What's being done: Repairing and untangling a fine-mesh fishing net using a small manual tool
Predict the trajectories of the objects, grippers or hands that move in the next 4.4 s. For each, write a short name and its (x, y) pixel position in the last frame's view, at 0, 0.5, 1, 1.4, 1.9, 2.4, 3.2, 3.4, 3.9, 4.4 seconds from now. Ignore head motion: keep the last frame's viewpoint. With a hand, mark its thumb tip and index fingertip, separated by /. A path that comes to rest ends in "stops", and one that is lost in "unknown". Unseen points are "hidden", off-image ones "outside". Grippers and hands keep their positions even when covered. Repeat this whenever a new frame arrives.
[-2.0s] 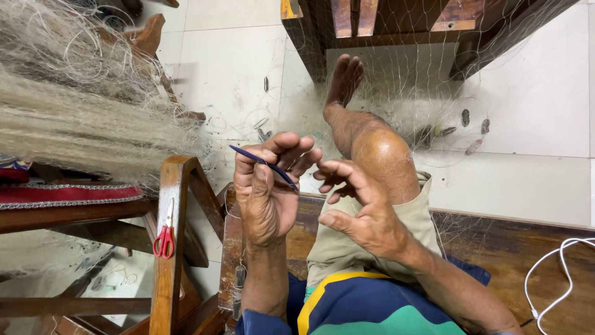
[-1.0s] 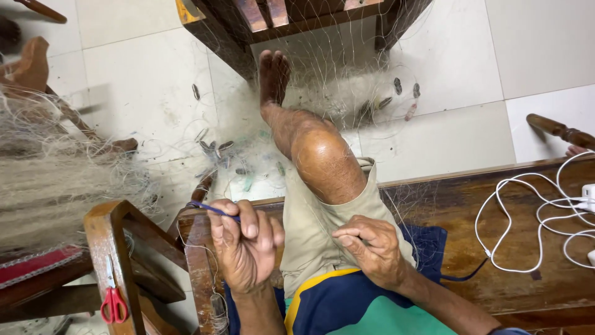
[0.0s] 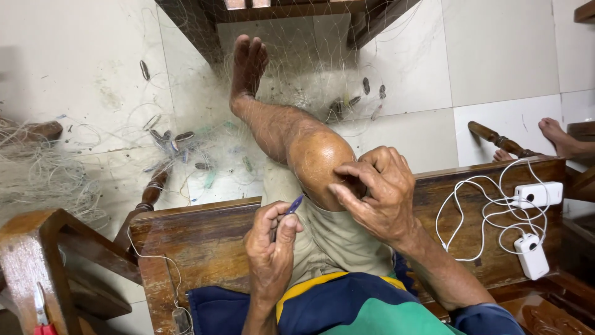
blue netting needle: (285, 215) (307, 201) (307, 190) (311, 186) (306, 183) (315, 169) (334, 163) (330, 155) (319, 163) (313, 163)
fine-mesh fishing net: (307, 98) (308, 96) (319, 94) (331, 90) (337, 87) (353, 92) (353, 96) (346, 98) (328, 104) (326, 105)
left hand: (292, 217)/(292, 208) (310, 204)/(311, 197) (311, 195)/(311, 191) (311, 191)/(309, 189) (305, 189)/(303, 185) (316, 178)/(312, 175) (333, 170)/(330, 165) (329, 162)/(328, 156) (316, 168)/(316, 163) (310, 167)/(310, 162)
right hand: (328, 180)/(340, 167) (339, 164)/(339, 167) (335, 193)/(348, 169) (327, 192)/(350, 163) (325, 191)/(350, 163) (327, 191)/(354, 162) (338, 193)/(370, 147) (339, 192)/(370, 143) (335, 194)/(367, 146) (335, 195)/(367, 147)

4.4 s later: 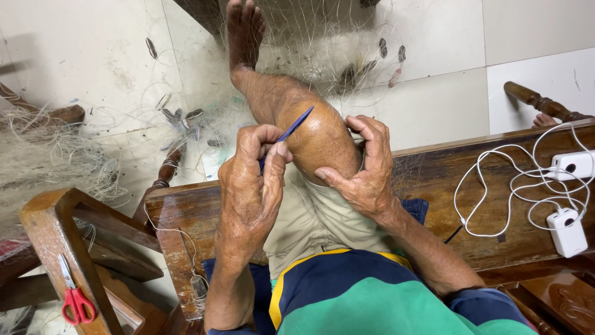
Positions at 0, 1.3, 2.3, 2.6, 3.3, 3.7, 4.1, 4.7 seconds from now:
blue netting needle: (283, 138) (273, 144) (332, 190) (331, 196) (341, 203) (340, 201) (343, 201) (345, 200)
fine-mesh fishing net: (305, 73) (306, 65) (307, 55) (303, 54) (284, 47) (275, 46) (285, 44) (298, 42)
left hand: (279, 143)/(281, 137) (270, 147)/(277, 129) (330, 190)/(333, 183) (334, 195)/(336, 192) (344, 200)/(347, 198) stops
right hand: (317, 171)/(353, 118) (320, 190)/(351, 113) (332, 192)/(360, 115) (340, 197)/(359, 121) (344, 147)/(349, 114) (318, 129)/(307, 101) (314, 111)/(313, 107) (313, 100)/(311, 84)

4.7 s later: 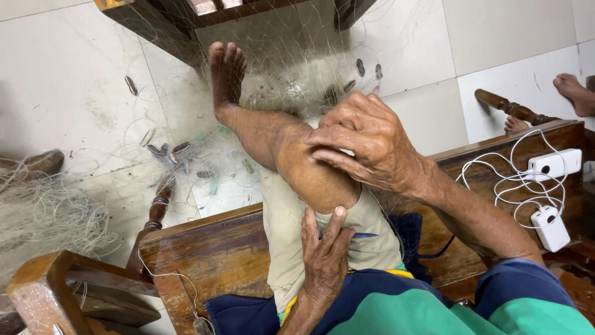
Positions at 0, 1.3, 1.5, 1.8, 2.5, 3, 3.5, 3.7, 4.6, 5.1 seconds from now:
blue netting needle: (349, 235) (330, 241) (330, 241) (326, 246) (243, 278) (258, 289) (317, 276) (316, 260) (374, 253) (376, 252)
fine-mesh fishing net: (290, 93) (308, 88) (308, 88) (311, 87) (362, 112) (351, 140) (343, 122) (340, 110) (323, 102) (329, 97)
left hand: (346, 235)/(351, 231) (316, 247)/(335, 236) (316, 249)/(335, 236) (314, 249)/(328, 242) (242, 288)/(249, 271) (259, 299)/(254, 281) (320, 279)/(322, 263) (320, 265)/(321, 249) (375, 249)/(375, 247) (373, 251)/(381, 247)
right hand: (313, 152)/(309, 138) (335, 220)/(365, 130) (334, 218)/(361, 132) (326, 222)/(357, 138) (322, 254)/(333, 210) (348, 263)/(363, 220) (360, 238)/(379, 192) (360, 231)/(377, 184) (379, 219)/(393, 168) (382, 222)/(406, 172)

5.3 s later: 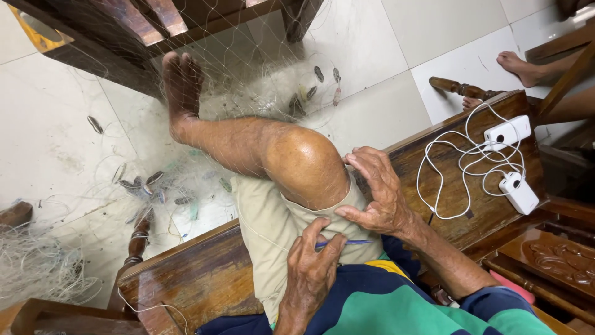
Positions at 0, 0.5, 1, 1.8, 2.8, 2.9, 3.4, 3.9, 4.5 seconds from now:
blue netting needle: (339, 243) (345, 248) (345, 259) hidden (298, 227) (299, 226) (289, 233) (280, 248) (263, 259)
fine-mesh fishing net: (264, 99) (268, 98) (272, 94) (267, 96) (265, 100) (263, 101) (256, 101) (245, 108) (243, 109)
left hand: (333, 240)/(343, 236) (336, 250)/(347, 245) (346, 259)/(352, 256) (345, 263)/(351, 253) (292, 226)/(299, 221) (293, 226)/(298, 221) (282, 233)/(287, 230) (269, 251)/(278, 250) (252, 266)/(262, 260)
right hand: (338, 211)/(351, 159) (339, 220)/(348, 171) (335, 217)/(344, 178) (297, 251)/(287, 211) (315, 255)/(306, 242) (316, 255)/(306, 245) (328, 259)/(312, 246) (340, 217)/(335, 188) (295, 216)/(300, 138)

